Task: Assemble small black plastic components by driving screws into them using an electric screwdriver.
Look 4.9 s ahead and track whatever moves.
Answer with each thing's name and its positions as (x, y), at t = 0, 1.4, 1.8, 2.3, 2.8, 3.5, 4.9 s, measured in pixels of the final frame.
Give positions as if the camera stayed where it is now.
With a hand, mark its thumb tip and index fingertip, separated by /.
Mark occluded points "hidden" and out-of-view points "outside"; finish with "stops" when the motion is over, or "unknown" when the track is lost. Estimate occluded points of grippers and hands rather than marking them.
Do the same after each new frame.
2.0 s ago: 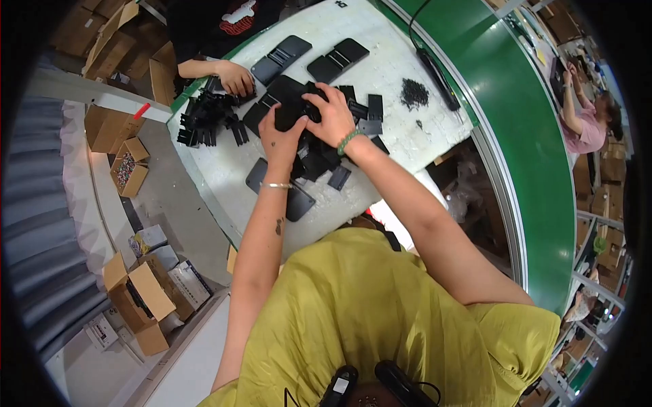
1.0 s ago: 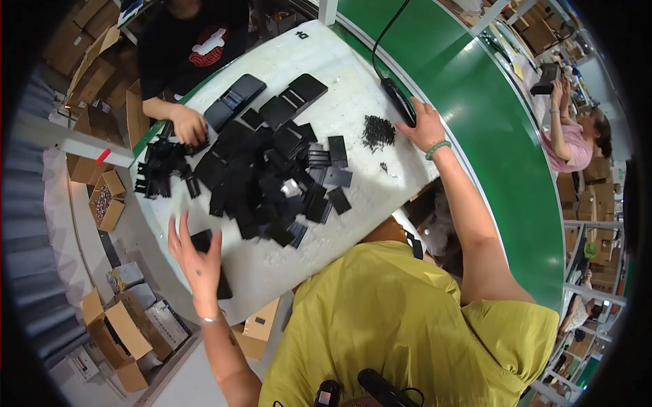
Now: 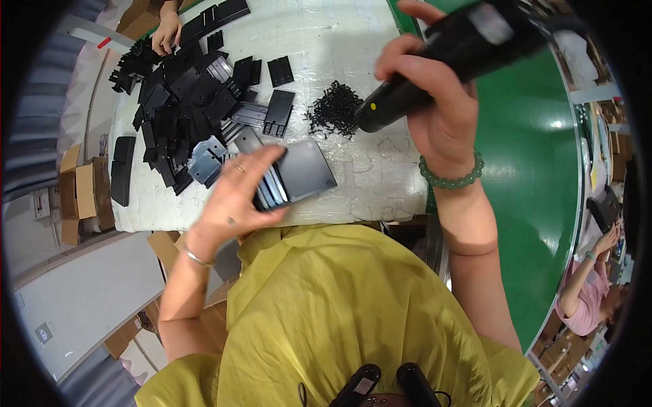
black electric screwdriver: (453, 59) (347, 87) (332, 105) (309, 139) (216, 192) (263, 165) (323, 206)
long black plastic base: (282, 175) (265, 192) (250, 186) (250, 186) (250, 186) (250, 186) (242, 194)
small black cover plate: hidden (245, 140) (245, 140) (245, 140) (245, 140) (256, 139) (255, 194)
tiny black screw: hidden hidden hidden (302, 153) (301, 179) (239, 149) (265, 172)
left hand: (278, 206)/(281, 149) (271, 189)/(280, 169) (306, 150)/(308, 131) (302, 157)/(297, 148) (296, 182)/(295, 174) (260, 147)/(245, 124) (270, 198)/(271, 177)
right hand: (405, 54)/(404, 28) (377, 104)/(381, 50) (393, 129)/(414, 33) (361, 205)/(367, 70) (228, 263)/(208, 171) (306, 203)/(336, 88) (336, 241)/(338, 147)

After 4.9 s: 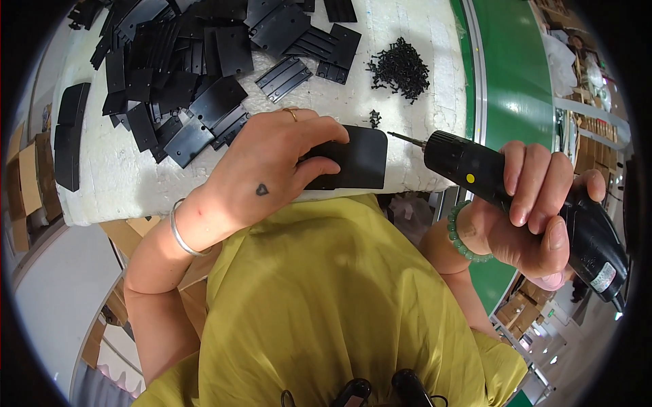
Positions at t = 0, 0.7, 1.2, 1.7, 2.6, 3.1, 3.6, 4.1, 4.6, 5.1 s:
black electric screwdriver: (530, 203) (529, 201) (525, 214) (480, 229) (466, 215) (517, 113) (520, 119) (525, 123) (560, 154) (571, 191)
long black plastic base: (326, 159) (328, 160) (323, 161) (313, 165) (309, 164) (314, 155) (339, 146) (348, 154) stops
small black cover plate: (318, 158) (314, 157) (316, 158) (317, 164) (312, 163) (306, 159) (325, 153) (329, 165) stops
tiny black screw: (392, 134) (406, 139) (369, 163) hidden hidden hidden hidden hidden hidden hidden
left hand: (331, 163)/(341, 136) (310, 161)/(322, 129) (310, 164)/(310, 117) (326, 159)/(319, 131) (319, 160)/(316, 133) (307, 165)/(313, 133) (330, 142)/(334, 101) (365, 111)/(365, 97) (390, 101)/(394, 89) (398, 120)/(396, 106)
right hand: (552, 237)/(597, 187) (550, 225)/(586, 183) (543, 261)/(602, 172) (441, 235)/(528, 138) (407, 224)/(465, 150) (490, 95)/(505, 65) (494, 103)/(512, 71) (505, 105)/(520, 75) (575, 168)/(598, 131) (582, 241)/(621, 205)

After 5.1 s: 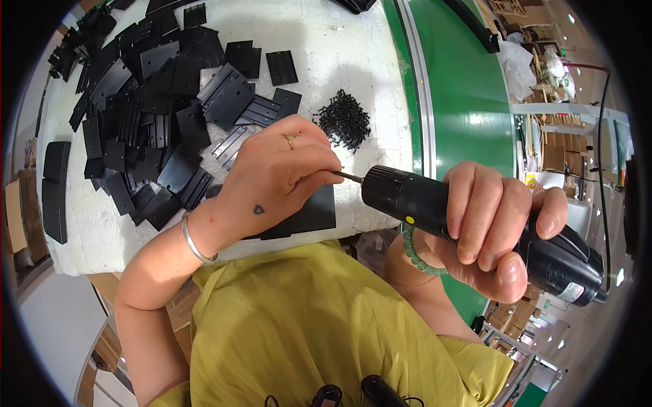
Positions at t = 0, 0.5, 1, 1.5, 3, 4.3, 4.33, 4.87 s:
black electric screwdriver: (489, 226) (383, 316) (347, 330) (315, 331) (374, 147) (391, 150) (392, 150) (356, 90)
long black plastic base: (290, 221) (273, 211) (274, 209) (278, 208) (200, 190) (38, 138) (38, 138) (102, 330)
long black plastic base: (54, 190) (54, 190) (54, 190) (54, 190) (54, 190) (27, 233) (27, 233) (126, 362)
small black cover plate: (277, 230) (269, 214) (271, 213) (276, 210) (224, 215) (28, 193) (28, 192) (111, 339)
left hand: (334, 177)/(330, 166) (273, 207)/(265, 167) (284, 205)/(264, 183) (287, 207)/(273, 179) (219, 255)/(206, 174) (49, 251)/(47, 235) (50, 253)/(48, 237) (126, 346)/(123, 341)
right hand: (508, 269)/(555, 226) (364, 377)/(400, 341) (310, 351)/(335, 332) (281, 359)/(305, 327) (314, 209)/(321, 104) (367, 152)/(368, 89) (368, 152)/(369, 89) (344, 54)/(315, 21)

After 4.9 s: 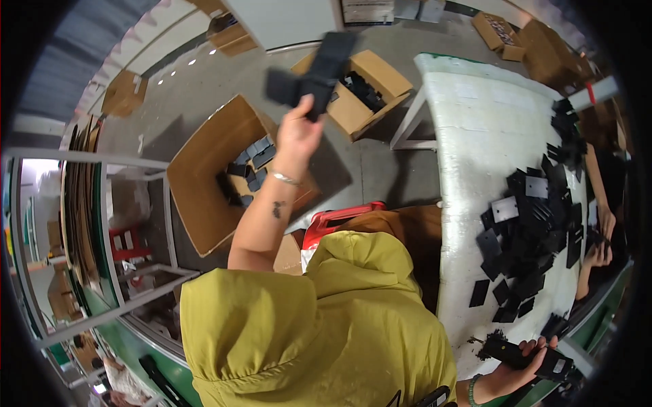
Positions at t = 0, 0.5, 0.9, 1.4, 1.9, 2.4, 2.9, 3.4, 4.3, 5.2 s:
black electric screwdriver: (528, 358) (514, 392) outside outside outside outside outside outside outside outside
long black plastic base: (574, 238) (574, 238) (574, 238) (574, 238) (569, 226) (589, 198) (596, 169) (442, 344) (473, 287) (451, 328)
pile of black plastic plates: (525, 239) (525, 239) (520, 230) (525, 217) (522, 226) stops
left hand: (307, 97)/(308, 93) (390, 51)/(398, 51) (499, 329)/(514, 329) (520, 287)/(532, 282) (561, 231)/(576, 216) (579, 196)/(597, 185) (587, 173)/(602, 149) (445, 345)/(461, 352) (470, 297)/(492, 302) (476, 355)/(484, 356)
right hand: (544, 353)/(554, 337) (518, 380)/(530, 372) outside/(507, 406) (495, 405)/(501, 403) outside (493, 402)/(508, 399) (494, 402)/(502, 402) outside outside outside

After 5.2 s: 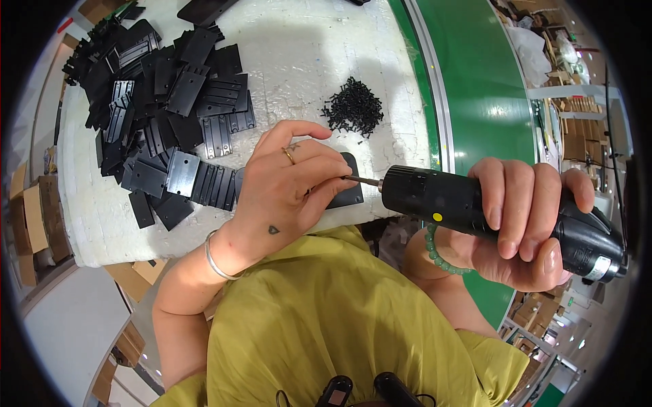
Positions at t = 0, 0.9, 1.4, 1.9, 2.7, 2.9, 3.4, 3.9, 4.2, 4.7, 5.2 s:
black electric screwdriver: (504, 212) (457, 210) (472, 202) (477, 208) (429, 221) (411, 224) (365, 241) (342, 238) (331, 231) (393, 205) (467, 130)
long black plastic base: (336, 185) (336, 185) (336, 185) (311, 187) (307, 189) (308, 191) (316, 194) (315, 196) (316, 196) (300, 200) (303, 180)
small black cover plate: hidden (226, 192) (271, 164) (297, 192) (300, 193) (302, 195) (306, 199) (306, 199) (308, 201) (293, 202) (296, 184)
tiny black screw: (344, 177) (308, 177) (338, 167) (354, 174) (289, 203) (277, 203) hidden hidden hidden hidden hidden
left hand: (340, 185)/(339, 175) (228, 219)/(232, 162) (251, 165)/(268, 147) (304, 182)/(310, 168) (303, 195)/(300, 164) (309, 195)/(304, 166) (311, 193)/(301, 162) (310, 192)/(300, 167) (309, 191)/(300, 167) (297, 197)/(291, 166) (305, 185)/(307, 148)
right hand: (546, 257)/(587, 195) (488, 246)/(530, 185) (511, 233)/(545, 170) (516, 241)/(544, 185) (440, 242)/(479, 124) (420, 250)/(455, 134) (322, 242)/(352, 193) (292, 242)/(328, 193) (307, 238)/(335, 192) (321, 237)/(341, 187) (454, 113)/(468, 91)

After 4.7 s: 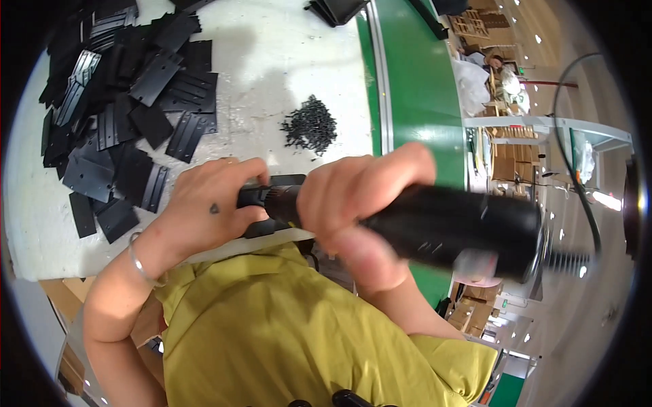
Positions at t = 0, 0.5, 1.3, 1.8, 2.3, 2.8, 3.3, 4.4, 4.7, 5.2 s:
black electric screwdriver: (418, 224) (439, 162) (465, 222) (436, 245) (388, 275) (365, 298) (470, 243) (379, 193) (385, 166) (377, 195)
long black plastic base: (263, 212) (276, 191) (264, 196) (264, 196) (265, 198) (267, 200) (256, 136) (261, 184) hidden hidden
small black cover plate: (258, 214) (267, 195) hidden hidden (262, 197) (266, 200) (230, 149) (259, 217) (17, 224) hidden
left hand: (261, 209)/(260, 175) (274, 197)/(283, 159) (312, 187)/(320, 179) (270, 194)/(297, 169) (259, 205)/(248, 169) (265, 205)/(253, 172) (234, 162)/(222, 109) (238, 265)/(236, 220) (26, 238)/(23, 224) (167, 19)/outside
right hand: (337, 254)/(369, 205) (431, 145)/(445, 128) (505, 242)/(531, 207) (455, 274)/(494, 231) (368, 297)/(411, 254) (322, 334)/(366, 296) (451, 258)/(472, 209) (285, 253)/(314, 165) (357, 162)/(363, 117) (310, 197)/(340, 154)

